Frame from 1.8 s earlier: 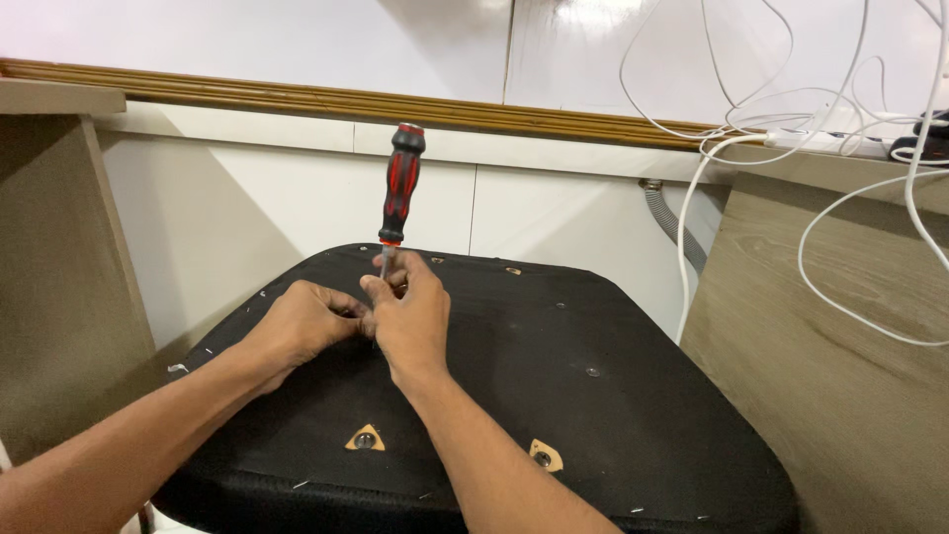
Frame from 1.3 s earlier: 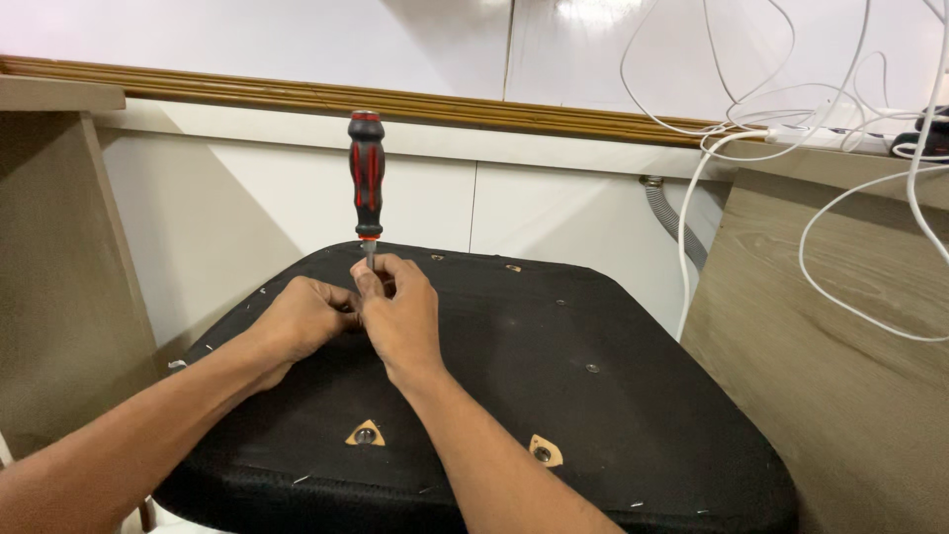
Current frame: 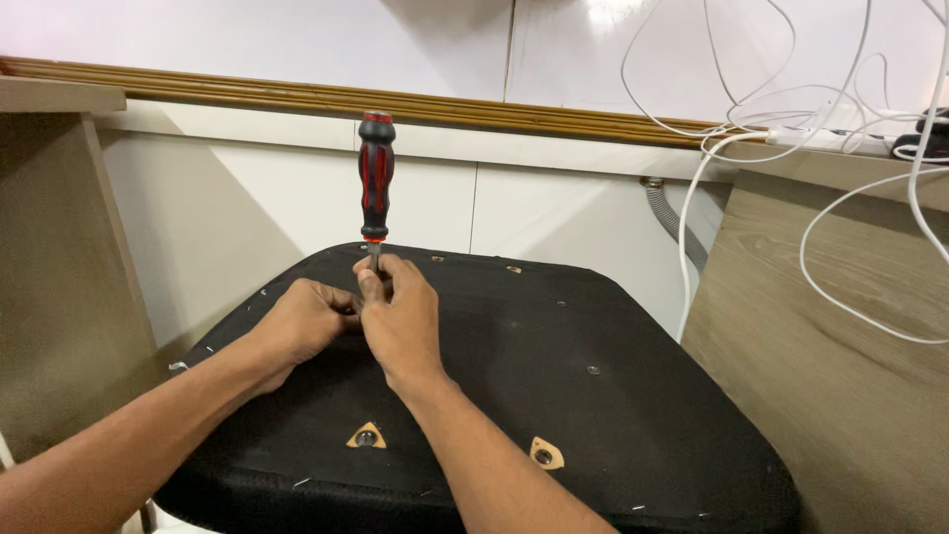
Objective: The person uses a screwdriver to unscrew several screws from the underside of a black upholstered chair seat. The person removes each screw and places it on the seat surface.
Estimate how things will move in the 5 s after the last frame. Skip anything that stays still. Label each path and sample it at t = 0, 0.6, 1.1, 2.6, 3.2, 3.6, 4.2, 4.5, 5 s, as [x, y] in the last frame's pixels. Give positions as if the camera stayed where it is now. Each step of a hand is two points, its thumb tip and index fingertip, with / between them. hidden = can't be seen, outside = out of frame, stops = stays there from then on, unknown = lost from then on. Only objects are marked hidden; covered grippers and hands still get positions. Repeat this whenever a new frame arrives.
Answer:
red and black screwdriver: [375, 193] [387, 193] [397, 197] [397, 194] [406, 193] [395, 206] [386, 263] [374, 303] [355, 298]
left hand: [368, 319]/[373, 331] [363, 321]/[372, 334] [369, 323]/[373, 327] [372, 322]/[378, 320] [375, 315]/[373, 311] [381, 332]/[376, 325] [363, 293]/[379, 278] [364, 287]/[363, 281] [360, 280]/[354, 292]
right hand: [365, 276]/[357, 273] [366, 266]/[361, 263] [372, 279]/[368, 269] [378, 278]/[374, 267] [383, 270]/[371, 270] [412, 274]/[397, 285] [416, 297]/[412, 303] [412, 324]/[406, 323] [378, 297]/[377, 288]

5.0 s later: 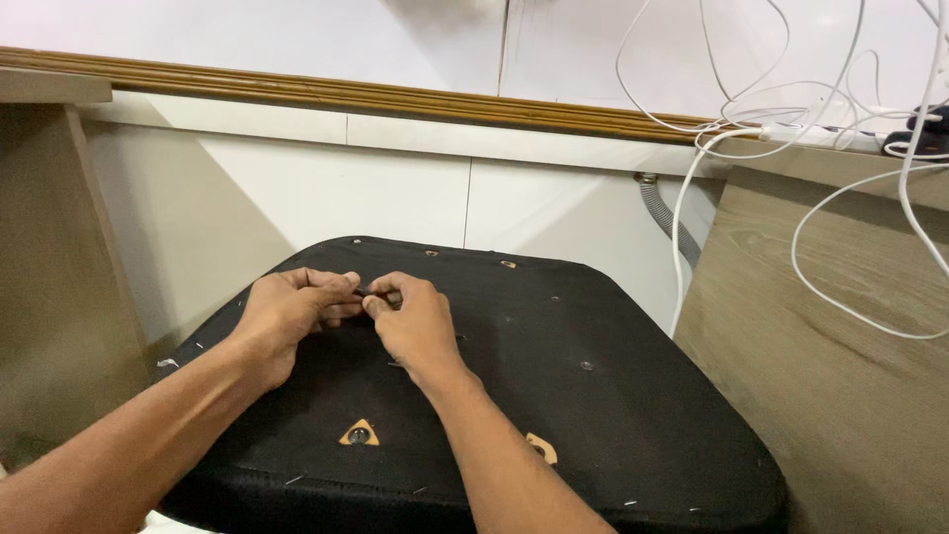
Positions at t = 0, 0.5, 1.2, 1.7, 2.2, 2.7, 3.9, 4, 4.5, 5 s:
small dark screw: [369, 295] [366, 372] [364, 340] [362, 318] hidden hidden hidden hidden hidden hidden
left hand: [352, 281]/[346, 293] [364, 327]/[361, 319] [361, 349]/[361, 345] [330, 309]/[340, 297] [341, 338]/[345, 326] [364, 340]/[355, 326] [351, 326]/[356, 308] [359, 326]/[360, 301] [360, 331]/[371, 311] [358, 331]/[369, 316]
right hand: [370, 298]/[369, 288] [386, 327]/[374, 316] [382, 318]/[379, 324] [360, 318]/[367, 325] [358, 325]/[370, 323] [354, 321]/[373, 331] [348, 306]/[361, 305] [350, 303]/[364, 308] stops

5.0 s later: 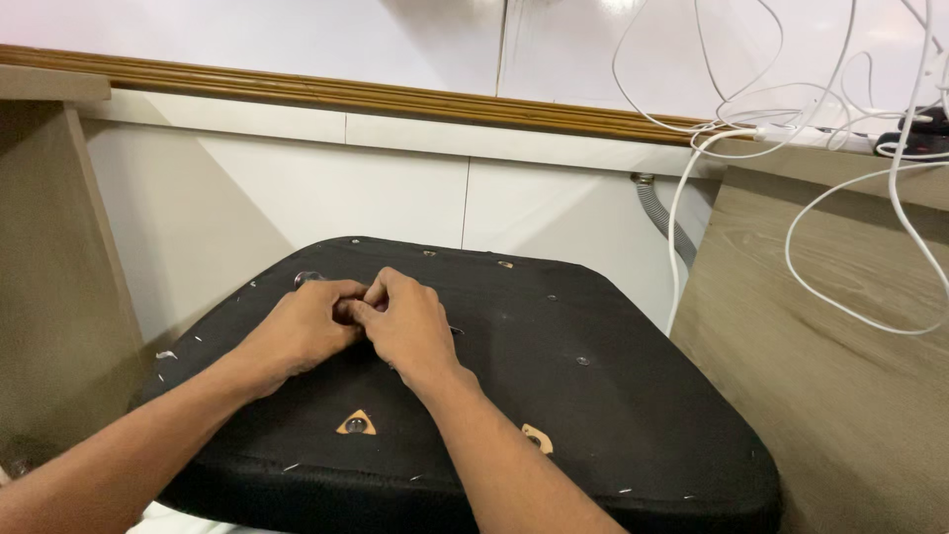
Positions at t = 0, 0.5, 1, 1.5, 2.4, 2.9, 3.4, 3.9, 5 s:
red and black screwdriver: [316, 279] [316, 279] [316, 279] [316, 279] [316, 279] [316, 279] [316, 279] [316, 279] [368, 275]
left hand: [360, 327]/[371, 312] [348, 329]/[368, 317] [352, 327]/[368, 306] [360, 331]/[372, 297] [353, 328]/[373, 289] [364, 330]/[373, 287] [356, 328]/[370, 290] [358, 325]/[374, 282] [379, 324]/[382, 280]
right hand: [355, 306]/[368, 311] [353, 310]/[371, 312] [352, 308]/[365, 309] [358, 309]/[371, 314] [357, 307]/[366, 303] [362, 306]/[374, 315] [358, 305]/[372, 308] [358, 302]/[370, 307] [409, 298]/[404, 301]

